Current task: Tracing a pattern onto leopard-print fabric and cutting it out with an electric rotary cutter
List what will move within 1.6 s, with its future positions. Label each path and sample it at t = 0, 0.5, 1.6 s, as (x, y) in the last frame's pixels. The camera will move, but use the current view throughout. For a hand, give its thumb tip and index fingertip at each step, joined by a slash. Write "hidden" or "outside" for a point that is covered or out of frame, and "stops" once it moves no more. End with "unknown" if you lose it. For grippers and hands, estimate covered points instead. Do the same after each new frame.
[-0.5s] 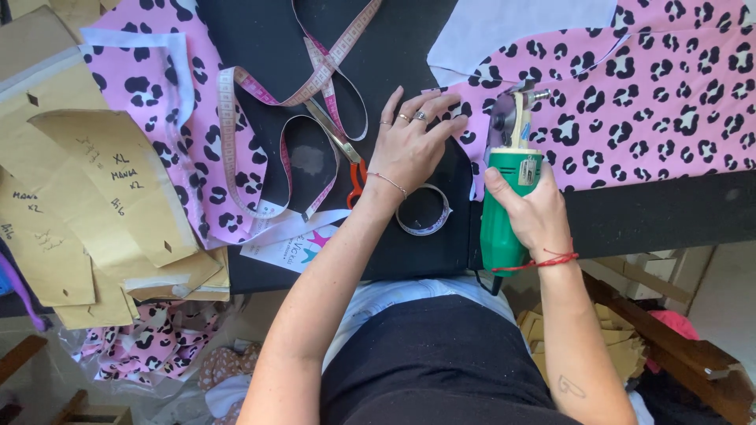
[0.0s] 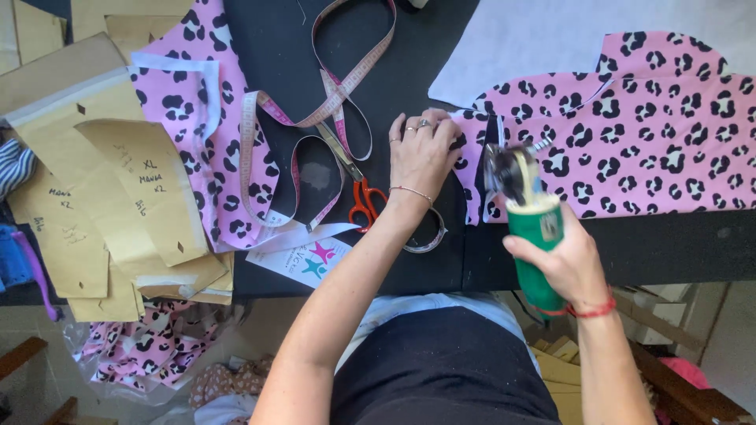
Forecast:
green electric rotary cutter: (530, 227) (723, 265) outside
narrow pink leopard-print fabric scrap: (470, 156) (559, 116) (625, 96)
curved pink leopard-print fabric offcut: (656, 54) (656, 54) (678, 67)
left hand: (457, 150)/(454, 133) (550, 120)/(542, 128) (655, 89)/(646, 82)
right hand: (500, 243)/(535, 216) (697, 270)/(721, 255) outside

